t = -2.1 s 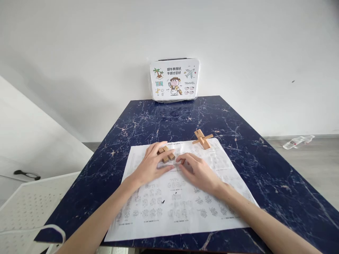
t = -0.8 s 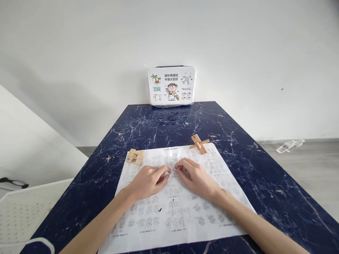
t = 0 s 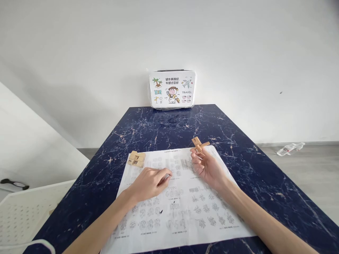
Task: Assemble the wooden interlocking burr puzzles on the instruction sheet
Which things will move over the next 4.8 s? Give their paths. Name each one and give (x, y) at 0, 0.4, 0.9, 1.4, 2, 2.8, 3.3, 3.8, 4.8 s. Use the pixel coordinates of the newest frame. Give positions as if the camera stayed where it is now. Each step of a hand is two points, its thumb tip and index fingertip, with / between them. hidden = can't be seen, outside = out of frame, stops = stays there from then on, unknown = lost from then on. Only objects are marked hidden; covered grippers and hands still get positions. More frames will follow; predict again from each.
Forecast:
flat wooden slat with slot and side notch: (199, 146) (191, 147) (178, 171) (172, 174) (172, 174) (184, 156) (178, 164) stops
flat wooden slat with C-shaped cutout: (201, 145) (191, 146) (177, 171) (172, 176) (172, 176) (171, 172) (167, 169) (170, 174) (173, 175)
flat wooden slat with central slot: (199, 146) (192, 145) (178, 167) (172, 171) (173, 171) (170, 167) (166, 162) (170, 167) (180, 162)
left hand: (167, 177)/(169, 179) (167, 176)/(169, 178) (172, 179)/(172, 156) (177, 200)/(175, 161) (178, 201)/(174, 160) (179, 189)/(171, 158) (175, 181)/(165, 154) (179, 189)/(172, 159) (184, 206)/(175, 158)
right hand: (199, 145)/(197, 152) (191, 151)/(190, 159) (184, 176)/(196, 183) (181, 177)/(186, 188) (179, 172)/(187, 186) (191, 158)/(194, 174) (183, 164)/(188, 174) (182, 168)/(180, 161) (186, 165)/(186, 168)

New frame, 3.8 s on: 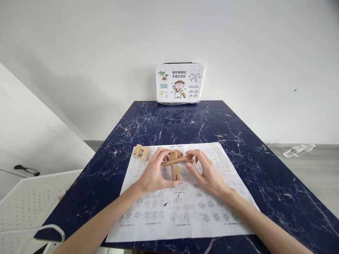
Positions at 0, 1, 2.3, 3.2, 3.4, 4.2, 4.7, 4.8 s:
flat wooden slat with slot and side notch: (182, 155) (182, 155) (182, 155) (182, 155) (182, 155) (182, 155) (177, 167) (177, 170)
flat wooden slat with C-shaped cutout: (175, 168) (178, 169) (174, 173) (172, 170) (171, 172) (173, 174) stops
flat wooden slat with central slot: (175, 161) (185, 156) (180, 158) (181, 157) (194, 147) (189, 154) (182, 162) (182, 165)
left hand: (183, 183)/(177, 154) (189, 199)/(181, 153) (182, 165)/(183, 167) (179, 163)/(178, 170) (178, 167)/(176, 173) (179, 171)/(176, 174) (181, 175)/(178, 165) (184, 183)/(182, 166)
right hand: (188, 163)/(186, 156) (191, 160)/(191, 163) (188, 166)/(179, 159) (188, 164)/(181, 158) (197, 155)/(194, 150) (195, 156)/(191, 155) (188, 162)/(180, 160) (188, 163)/(180, 161)

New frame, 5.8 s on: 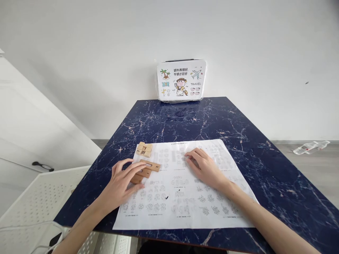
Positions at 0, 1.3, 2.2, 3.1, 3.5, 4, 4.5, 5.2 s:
flat wooden slat with C-shaped cutout: (136, 179) (130, 177) (132, 178) (136, 180) (130, 173) stops
flat wooden slat with central slot: (150, 166) (143, 164) (143, 165) (140, 164) (145, 161) stops
left hand: (143, 183)/(146, 165) (141, 183)/(119, 163) (149, 189)/(145, 166) (148, 185)/(141, 163) (148, 185)/(141, 163) (147, 185)/(141, 163) (151, 153)/(145, 140) (153, 148)/(153, 144)
right hand: (189, 159)/(185, 159) (202, 195)/(195, 186) (201, 195)/(195, 189) stops

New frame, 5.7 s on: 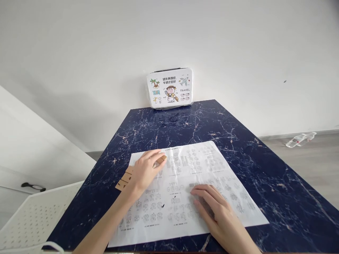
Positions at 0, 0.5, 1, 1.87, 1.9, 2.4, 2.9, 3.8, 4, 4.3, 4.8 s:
pale notched wooden block: hidden hidden (156, 163) (176, 171) (176, 171) (173, 167) (170, 158) stops
pale notched wooden block: hidden (164, 163) (163, 161) (181, 170) (181, 170) (180, 173) stops
pale notched wooden block: (156, 159) (169, 161) (169, 160) (187, 170) (187, 170) (186, 170) (184, 156) (180, 149) (178, 150) (175, 155) (174, 159)
left hand: (164, 160)/(165, 156) (168, 168)/(168, 152) (158, 170)/(155, 154) (188, 185)/(185, 160) (189, 187)/(185, 160) (179, 180)/(176, 159) (174, 168)/(170, 151) (174, 166)/(168, 150) (175, 165)/(168, 148) (176, 166)/(168, 148) (176, 167)/(169, 151)
right hand: (197, 201)/(191, 197) (197, 200)/(190, 196) (198, 201)/(191, 197) (198, 199)/(189, 193) (198, 199)/(189, 193) (186, 182)/(184, 163) (176, 164)/(182, 155) (184, 148)/(185, 159) (183, 150)/(179, 154) (180, 153)/(178, 159) (180, 154)/(179, 161)

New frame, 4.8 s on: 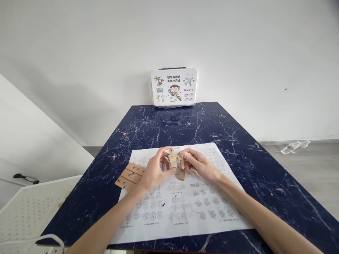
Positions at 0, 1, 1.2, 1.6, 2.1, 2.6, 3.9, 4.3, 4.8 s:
pale notched wooden block: (172, 158) (176, 170) (178, 159) (172, 153) (172, 154) (172, 157) (165, 150) stops
pale notched wooden block: (182, 173) (182, 173) (182, 173) (182, 173) (182, 173) (182, 173) (182, 170) (185, 162) (188, 152)
pale notched wooden block: (177, 158) (180, 157) (184, 148) (186, 149) (180, 155) (177, 156) (166, 148) stops
left hand: (178, 166)/(172, 150) (179, 163)/(178, 180) (177, 162)/(182, 167) (176, 157)/(179, 154) (177, 160)/(178, 152) (181, 165)/(178, 151) (173, 157)/(164, 146) stops
right hand: (184, 153)/(182, 160) (182, 160)/(180, 166) (188, 150)/(188, 157) (186, 151)/(184, 145) (182, 158)/(178, 151) (182, 156)/(182, 159) (179, 182)/(181, 167) (187, 152)/(186, 158) (190, 147)/(185, 157)

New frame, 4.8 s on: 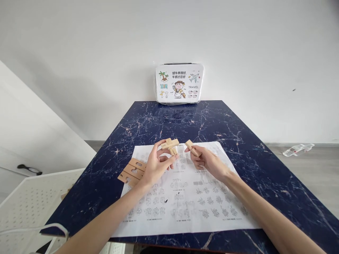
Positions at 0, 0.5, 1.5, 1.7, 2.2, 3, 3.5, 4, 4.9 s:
pale notched wooden block: (171, 147) (172, 147) (179, 158) (179, 160) (180, 157) (183, 160) (203, 137) (218, 144) (218, 144)
pale notched wooden block: (193, 149) (185, 148) (180, 155) (182, 156) (182, 154) (183, 157) (203, 135) (218, 141) (218, 141)
pale notched wooden block: (170, 144) (171, 143) (178, 153) (179, 156) (177, 153) (181, 160) (204, 137) (220, 144) (220, 144)
left hand: (179, 155)/(169, 142) (178, 158)/(169, 141) (180, 167)/(177, 149) (181, 168)/(179, 152) (186, 167)/(177, 151) (188, 172)/(182, 150) (178, 158)/(172, 148) (179, 158)/(175, 151) (160, 158)/(160, 153)
right hand: (195, 144)/(189, 154) (192, 146)/(191, 156) (184, 155)/(193, 163) (183, 158)/(191, 165) (189, 151)/(191, 161) (189, 152)/(199, 167) (204, 138)/(204, 146) (205, 139)/(206, 145) (183, 157)/(187, 166)

